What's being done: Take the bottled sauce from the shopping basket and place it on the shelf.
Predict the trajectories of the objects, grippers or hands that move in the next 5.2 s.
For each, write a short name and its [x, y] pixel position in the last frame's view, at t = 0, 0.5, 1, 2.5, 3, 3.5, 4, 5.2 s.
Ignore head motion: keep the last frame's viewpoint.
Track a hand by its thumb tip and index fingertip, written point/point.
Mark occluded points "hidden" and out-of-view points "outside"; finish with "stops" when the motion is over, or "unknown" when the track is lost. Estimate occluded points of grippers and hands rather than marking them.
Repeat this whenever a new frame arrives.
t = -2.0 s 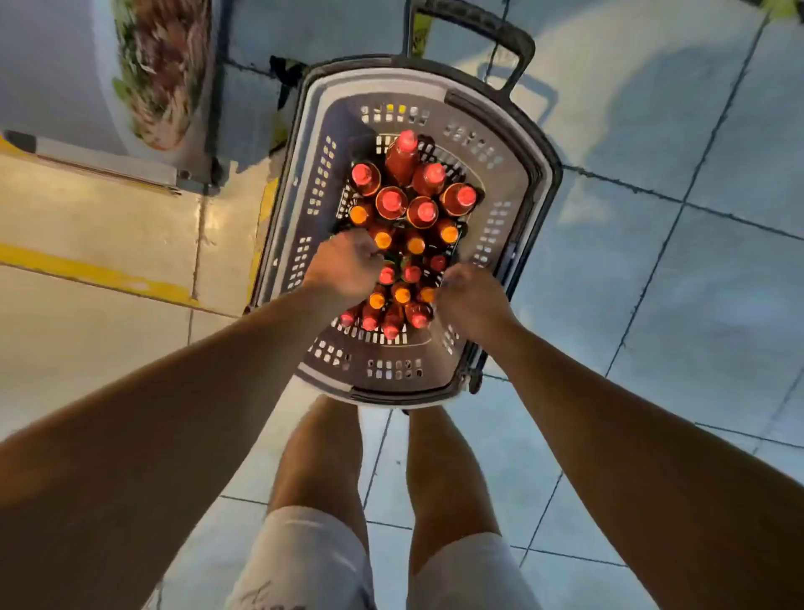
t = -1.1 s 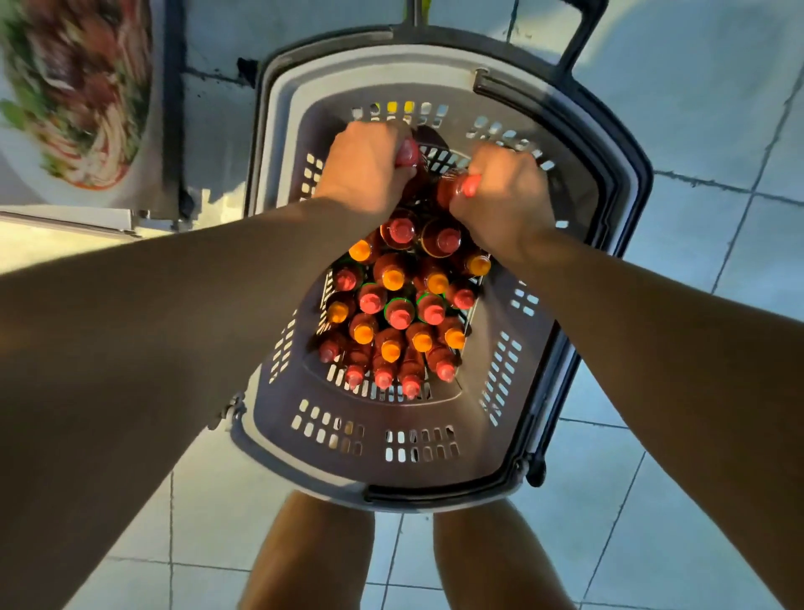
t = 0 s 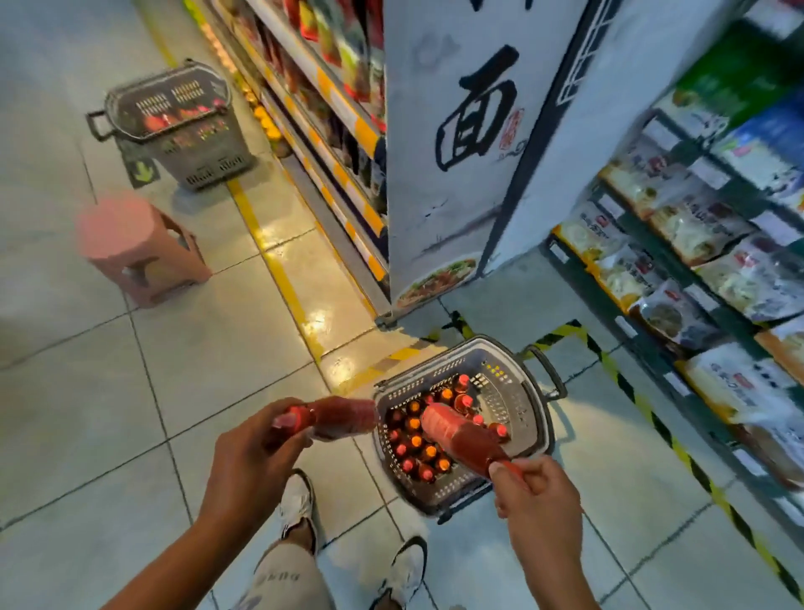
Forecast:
red squeeze sauce bottle with pointed cap: [329, 418] [154, 341] [185, 222] [368, 269] [380, 272] [370, 277] stops
red squeeze sauce bottle with pointed cap: [462, 440] [295, 352] [266, 265] [370, 280] [378, 285] stops
left hand: [311, 436]/[309, 406] [141, 352]/[135, 331] [172, 222]/[175, 208] [361, 263]/[364, 260] [370, 266]/[373, 259] [315, 279]/[320, 277] [214, 296]/[220, 299] [417, 413]/[416, 413]
right hand: [493, 468]/[507, 476] [317, 361]/[329, 368] [277, 268]/[286, 276] [371, 273]/[368, 277] [374, 279]/[376, 280] [344, 291]/[347, 288] [275, 357]/[290, 355] [482, 461]/[488, 461]

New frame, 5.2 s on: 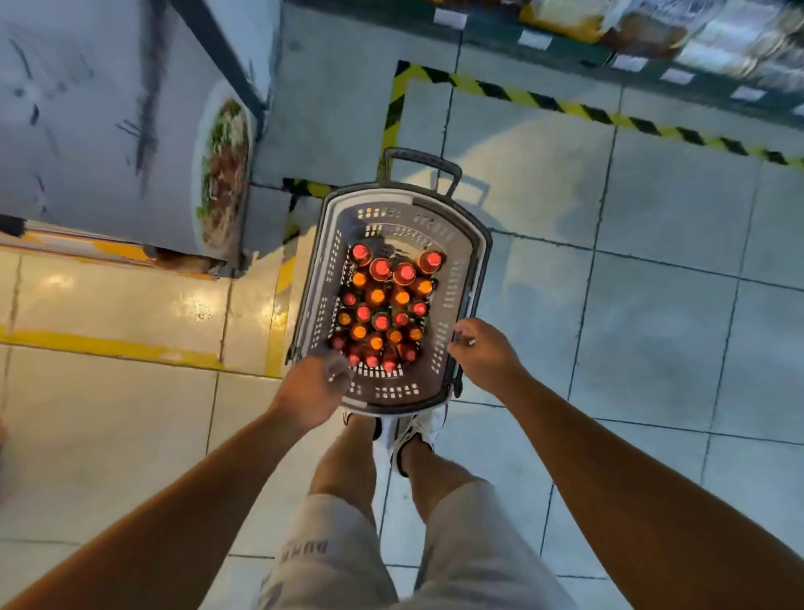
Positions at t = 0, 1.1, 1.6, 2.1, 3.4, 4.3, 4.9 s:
red-capped sauce bottle with orange label: [362, 255] [367, 253] [363, 256] [301, 322] hidden outside outside
red-capped sauce bottle with orange label: [381, 269] [381, 266] [382, 265] [409, 316] outside outside outside
left hand: [348, 377]/[347, 375] [359, 257]/[359, 243] [362, 262]/[354, 254] [309, 344]/[291, 333] outside outside outside
right hand: [451, 347]/[454, 336] [387, 272]/[381, 258] [387, 273]/[389, 265] [453, 324]/[469, 318] outside outside [14, 295]/[13, 289]

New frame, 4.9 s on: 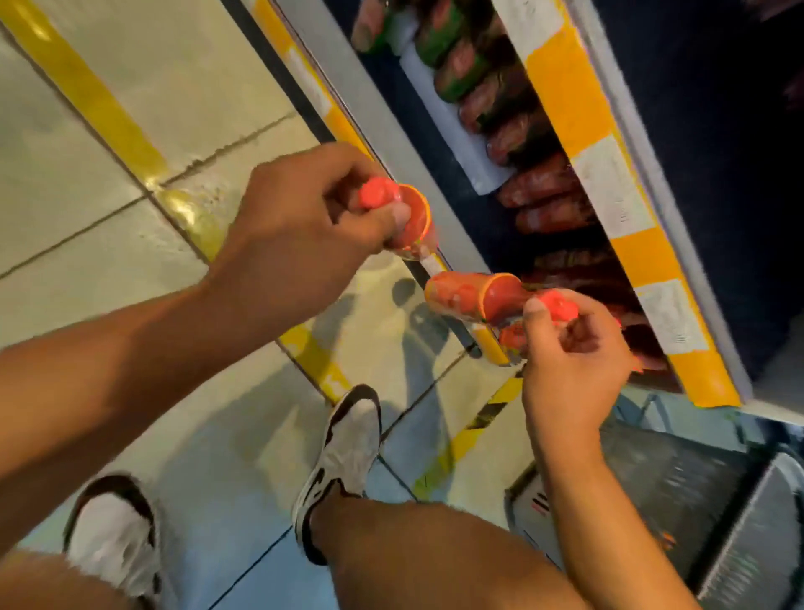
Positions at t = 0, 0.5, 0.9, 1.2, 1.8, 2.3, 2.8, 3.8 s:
red-capped sauce bottle with orange label: [404, 220] [498, 227] [522, 216] [530, 214] [515, 210] [531, 210] [539, 211] hidden
red-capped sauce bottle with orange label: [484, 297] [517, 267] [521, 259] [526, 261] [537, 249] [552, 243] [556, 246] hidden
left hand: [402, 207]/[385, 202] [545, 200]/[518, 193] [568, 209]/[526, 202] [525, 224]/[501, 216] [491, 231]/[477, 214] [492, 250]/[490, 233] [479, 270]/[492, 241] unknown
right hand: [539, 306]/[547, 297] [564, 248]/[557, 262] [540, 237]/[547, 245] [499, 261]/[522, 267] [492, 259]/[497, 264] [482, 262]/[509, 253] [453, 308]/[471, 286] outside

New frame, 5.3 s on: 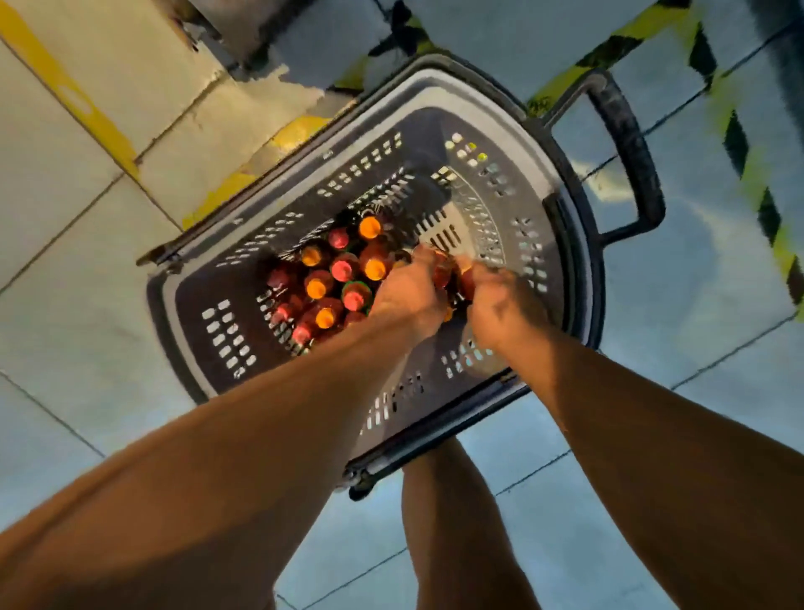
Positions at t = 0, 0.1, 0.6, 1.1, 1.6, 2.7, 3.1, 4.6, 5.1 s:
red-capped sauce bottle with orange label: [437, 268] [434, 263] [419, 272] hidden hidden hidden hidden outside outside
red-capped sauce bottle with orange label: [466, 279] [467, 281] [472, 292] hidden hidden hidden hidden outside outside
left hand: [440, 292]/[432, 261] [449, 288]/[441, 268] [424, 283]/[417, 271] unknown

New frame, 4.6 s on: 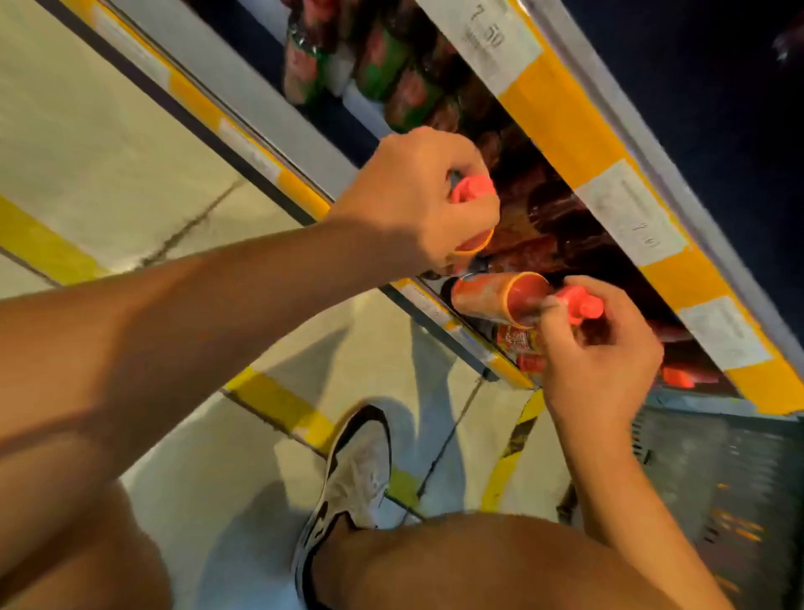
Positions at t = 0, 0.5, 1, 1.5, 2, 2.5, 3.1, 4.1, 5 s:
red-capped sauce bottle with orange label: [470, 224] [514, 248] [498, 256] [509, 267] [502, 266] [506, 262] [499, 273] stops
red-capped sauce bottle with orange label: [509, 298] [513, 298] [522, 295] [538, 295] [535, 295] [535, 292] [530, 299] stops
left hand: [479, 198]/[471, 210] [552, 240]/[506, 239] [480, 278]/[477, 251] [491, 292]/[482, 258] [482, 288]/[478, 258] [486, 289]/[474, 263] [515, 317]/[500, 291] unknown
right hand: [556, 306]/[563, 284] [555, 282]/[564, 294] [498, 308]/[518, 306] [497, 301]/[526, 313] [501, 304]/[516, 317] [501, 309]/[503, 315] [519, 420]/[513, 427] unknown

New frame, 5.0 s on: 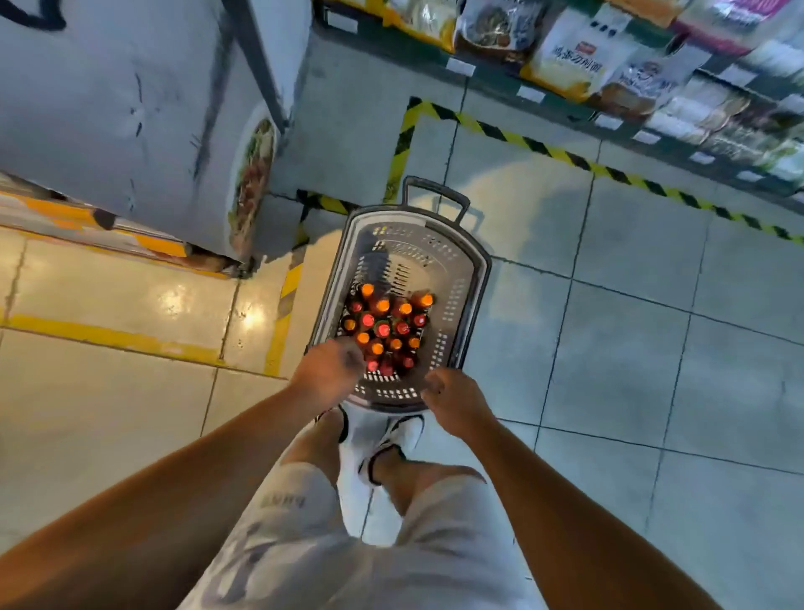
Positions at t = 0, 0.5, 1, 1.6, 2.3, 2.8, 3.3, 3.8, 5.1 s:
orange-capped sauce bottle with green label: [403, 308] [403, 308] [407, 305] [386, 312] [178, 585] outside outside outside outside
orange-capped sauce bottle with green label: [425, 301] [425, 301] [422, 302] [424, 292] [339, 464] outside outside outside outside
left hand: [358, 367]/[364, 371] [402, 317]/[400, 316] [408, 308]/[404, 299] [398, 323]/[388, 320] [174, 586]/[160, 597] outside outside outside outside
right hand: [428, 393]/[427, 388] [426, 299]/[422, 296] [421, 300]/[420, 302] [439, 299]/[437, 290] [372, 469]/[374, 444] [86, 601]/[84, 599] outside outside outside

